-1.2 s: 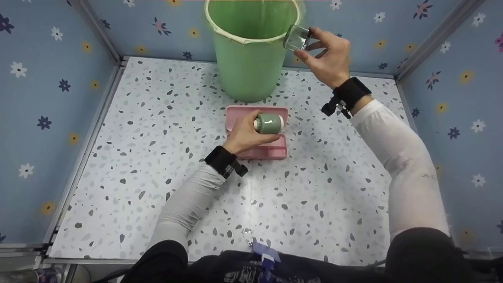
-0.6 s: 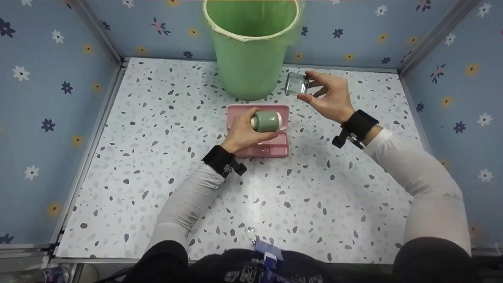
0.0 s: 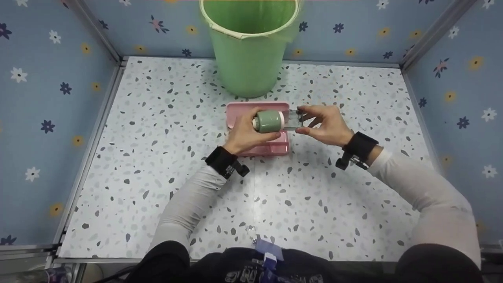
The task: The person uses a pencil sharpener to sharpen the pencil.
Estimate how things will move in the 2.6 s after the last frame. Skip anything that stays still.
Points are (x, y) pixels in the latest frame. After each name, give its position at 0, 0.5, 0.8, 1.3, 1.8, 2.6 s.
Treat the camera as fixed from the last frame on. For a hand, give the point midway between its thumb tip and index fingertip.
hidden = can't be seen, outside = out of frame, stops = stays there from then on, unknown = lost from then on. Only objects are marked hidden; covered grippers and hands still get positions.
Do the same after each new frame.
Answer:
green and white pencil sharpener: (269, 121) (272, 124) (276, 126) (284, 129) (290, 130) (310, 131)
clear plastic shavings drawer: (293, 119) (292, 129) (294, 132) hidden hidden hidden
left hand: (268, 121) (272, 124) (276, 126) (284, 129) (290, 130) (305, 129)
right hand: (293, 117) (292, 126) (290, 129) (286, 133) (289, 135) (306, 136)

